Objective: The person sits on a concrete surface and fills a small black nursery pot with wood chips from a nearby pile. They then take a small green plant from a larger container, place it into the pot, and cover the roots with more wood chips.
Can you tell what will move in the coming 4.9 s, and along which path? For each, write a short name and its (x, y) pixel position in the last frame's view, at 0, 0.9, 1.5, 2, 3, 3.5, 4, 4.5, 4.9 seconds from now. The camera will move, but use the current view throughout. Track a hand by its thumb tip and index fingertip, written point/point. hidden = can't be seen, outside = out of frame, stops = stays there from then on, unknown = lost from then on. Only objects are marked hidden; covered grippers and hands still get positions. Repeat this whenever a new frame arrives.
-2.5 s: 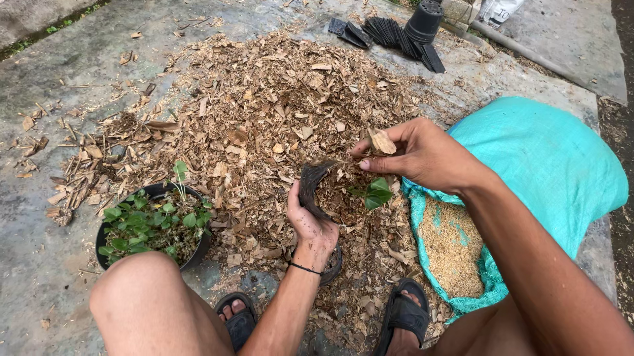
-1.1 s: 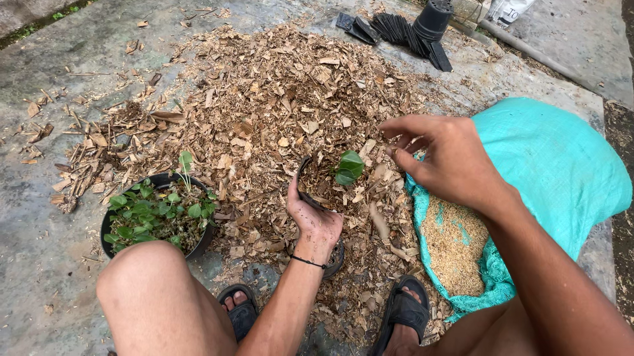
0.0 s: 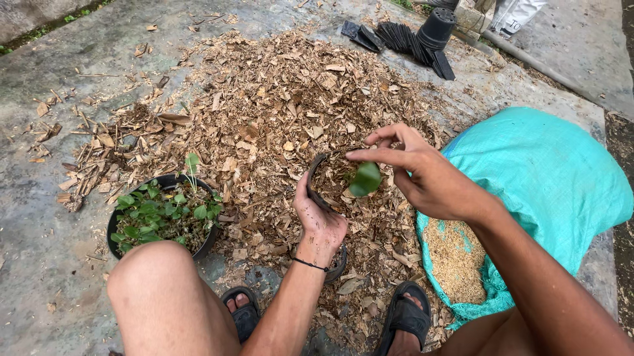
small black nursery pot with green seedling: (339, 181) (320, 169) (320, 171) (348, 180) (335, 173) (335, 209) (326, 241) (325, 250) (326, 249)
left hand: (305, 171)/(323, 164) (281, 170)/(301, 157) (282, 171)/(305, 150) (313, 161)/(340, 155) (301, 172)/(315, 178) (302, 200)/(316, 209) (303, 222)/(313, 217) (315, 240)/(316, 227) (315, 246)/(310, 225)
right hand: (402, 175)/(349, 162) (348, 212)/(353, 141) (339, 216)/(351, 157) (356, 214)/(341, 176) (349, 224)/(351, 149) (329, 244)/(340, 190) (320, 269)/(332, 225) (329, 274)/(337, 216) (334, 274)/(337, 233)

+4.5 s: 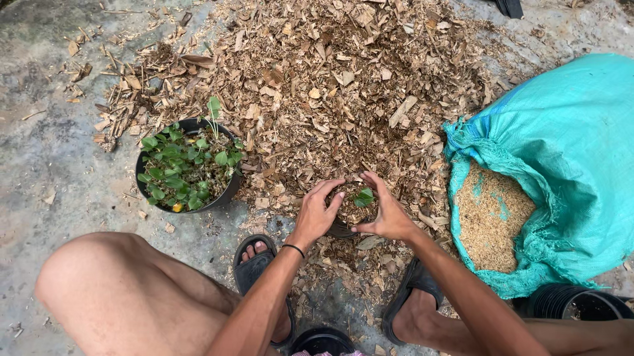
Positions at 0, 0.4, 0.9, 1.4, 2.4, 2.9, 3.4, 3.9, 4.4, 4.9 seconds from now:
left hand: (340, 195)/(341, 181) (339, 201)/(335, 180) (350, 220)/(348, 190) (353, 219)/(346, 187) (353, 212)/(348, 185) (354, 220)/(350, 199) (346, 227)/(344, 210) (347, 227)/(342, 209) (346, 228)/(347, 211) (352, 231)/(348, 224)
right hand: (352, 230)/(365, 172) (356, 231)/(363, 190) (357, 235)/(355, 189) (365, 232)/(362, 191) (359, 215)/(365, 200) (356, 223)/(360, 212) (369, 220)/(374, 205) (354, 230)/(351, 209) (365, 223)/(362, 211) (362, 228)/(361, 226)

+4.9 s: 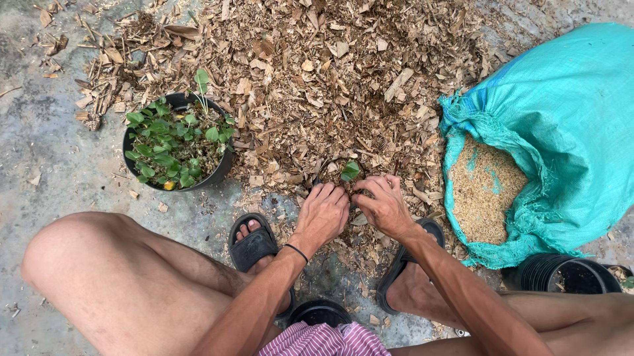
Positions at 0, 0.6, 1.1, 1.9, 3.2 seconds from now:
left hand: (347, 207)/(343, 200) (344, 177)/(343, 161) (342, 189)/(342, 175) (299, 164)/(301, 166) (312, 172)/(314, 169)
right hand: (357, 204)/(355, 202) (354, 183)/(355, 171) (355, 194)/(344, 175) (400, 162)/(393, 159) (363, 116)/(373, 122)

